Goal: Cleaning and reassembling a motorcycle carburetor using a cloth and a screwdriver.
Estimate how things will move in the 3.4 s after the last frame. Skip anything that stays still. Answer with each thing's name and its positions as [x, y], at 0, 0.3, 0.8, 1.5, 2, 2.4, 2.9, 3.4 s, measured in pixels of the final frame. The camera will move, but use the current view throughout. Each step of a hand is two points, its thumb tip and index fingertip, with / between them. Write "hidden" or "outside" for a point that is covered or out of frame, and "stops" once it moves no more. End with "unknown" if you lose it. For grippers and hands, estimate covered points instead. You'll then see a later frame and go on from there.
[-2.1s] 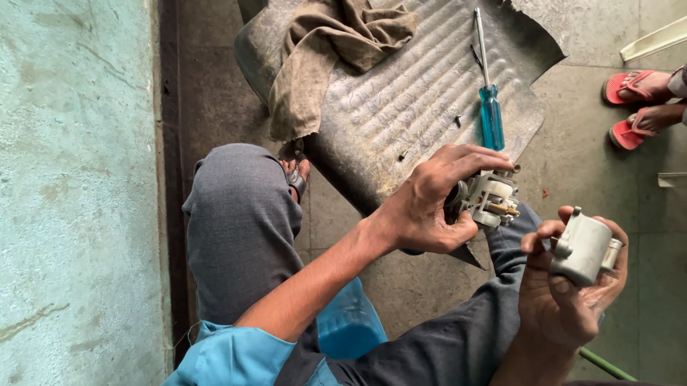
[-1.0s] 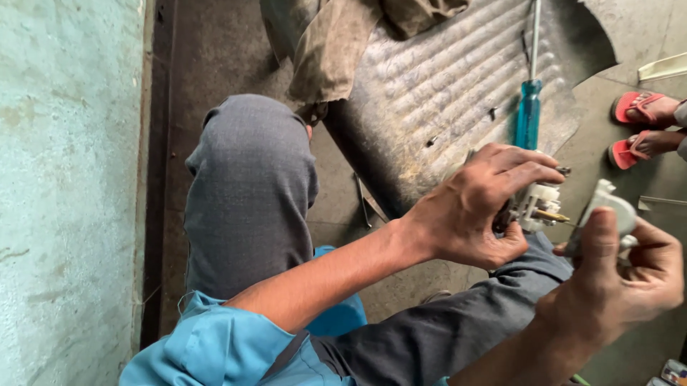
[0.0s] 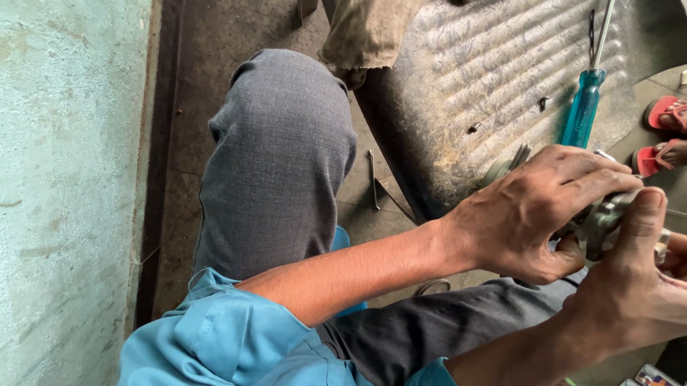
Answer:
metal carburetor body: [574, 214] [565, 222] [609, 215] [607, 218] [626, 241] [617, 242] [617, 235] [609, 235]
metal carburetor float bowl: [623, 223] [619, 225] [648, 237] outside [653, 340] [650, 340] [651, 343] [637, 351]
left hand: [587, 248]/[639, 184] [574, 249]/[627, 189] [567, 225]/[642, 178] [595, 246]/[634, 194] [599, 271]/[652, 234] [587, 269]/[641, 236] [588, 265]/[643, 229] [580, 262]/[633, 231]
right hand: [647, 206]/[638, 221] [621, 203]/[638, 223] [669, 232]/[680, 229] outside/[685, 316] outside [680, 369]/outside outside [684, 363]/outside

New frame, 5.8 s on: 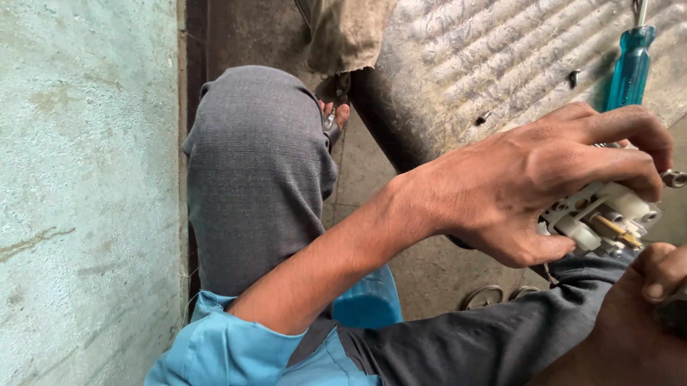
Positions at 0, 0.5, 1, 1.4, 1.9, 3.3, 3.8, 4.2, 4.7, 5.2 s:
metal carburetor body: [596, 209] [601, 207] [600, 215] [613, 216] [621, 215] [585, 202] [592, 177] [586, 174] [579, 193] [579, 228]
metal carburetor float bowl: hidden hidden outside outside outside [625, 229] [635, 201] [627, 190] [599, 219] [596, 266]
left hand: [560, 239]/[632, 197] [560, 235]/[630, 190] [567, 243]/[657, 199] [565, 253]/[680, 205] [571, 245]/outside [560, 247]/outside [560, 222]/outside [576, 237]/outside [577, 272]/[662, 159] [575, 334]/[652, 124]

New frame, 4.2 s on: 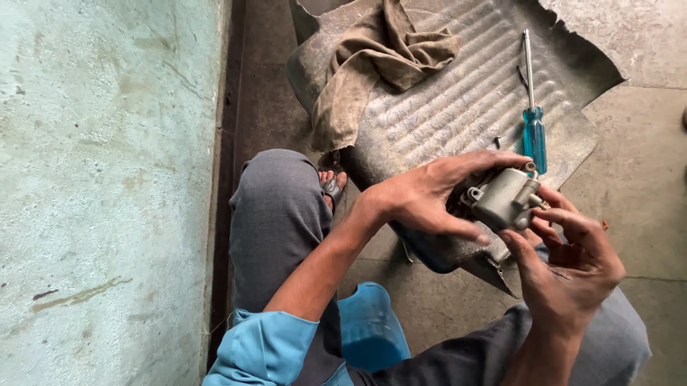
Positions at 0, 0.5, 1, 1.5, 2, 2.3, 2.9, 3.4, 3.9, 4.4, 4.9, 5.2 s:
metal carburetor body: [480, 191] [475, 201] [474, 220] [474, 244] [370, 154] [391, 163] [430, 179] [438, 180] [440, 158] [411, 143] [425, 136] [431, 144]
metal carburetor float bowl: [506, 199] [493, 219] [491, 245] [486, 274] [387, 161] [408, 176] [445, 197] [458, 212] [459, 203] [429, 154] [447, 139] [457, 147]
small metal screw: [497, 142] [497, 142] [497, 142] [497, 142] [487, 146] [480, 149] [475, 184] [490, 195] [477, 177] [435, 136] [448, 116] [465, 121]
left hand: [483, 232]/[529, 162] [482, 251]/[516, 179] [484, 291]/[499, 158] [479, 314]/[495, 197] [417, 192]/[382, 144] [437, 210]/[409, 153] [472, 230]/[430, 163] [479, 239]/[441, 163] [484, 234]/[455, 148] [450, 179]/[432, 161] [458, 166]/[443, 149] [463, 176]/[451, 162]
right hand: [509, 229]/[542, 209] [449, 247]/[530, 186] [467, 258]/[521, 211] [485, 280]/[577, 248] [482, 157]/[477, 137] [488, 151]/[481, 145] [488, 189]/[492, 183] [508, 229]/[515, 206] [491, 221]/[492, 212] [466, 182]/[459, 165] [468, 221]/[464, 209] [461, 213]/[477, 218]

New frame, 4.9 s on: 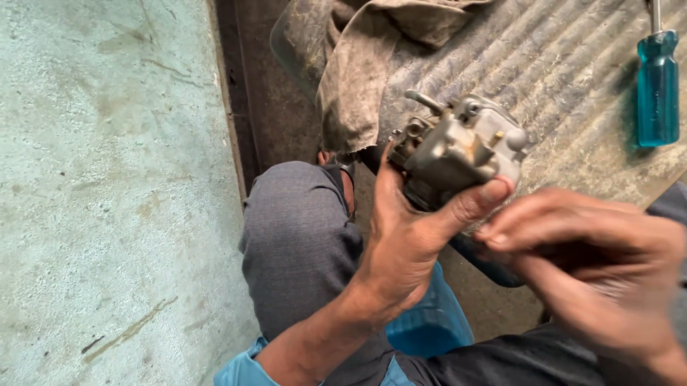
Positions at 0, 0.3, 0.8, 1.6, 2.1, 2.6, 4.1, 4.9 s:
metal carburetor body: [440, 145] [450, 155] [451, 152] [476, 142] [462, 144] [430, 149] [465, 158] [459, 180]
metal carburetor float bowl: [472, 148] [488, 156] [494, 154] [541, 137] [521, 142] [480, 155] [525, 170] [508, 203]
small metal screw: [472, 109] [494, 117] [484, 119] [545, 93] [517, 103] [459, 124] [515, 136] [526, 190]
left hand: [491, 197]/[468, 154] [499, 211]/[480, 169] [487, 219]/[478, 189] [509, 198]/[511, 171] [511, 203]/[513, 181] [467, 217]/[458, 172] [530, 245]/[463, 174] [512, 243]/[444, 188]
right hand: [509, 252]/[503, 244] [499, 236]/[521, 245] [599, 219]/[601, 225] [528, 223]/[516, 201] unknown

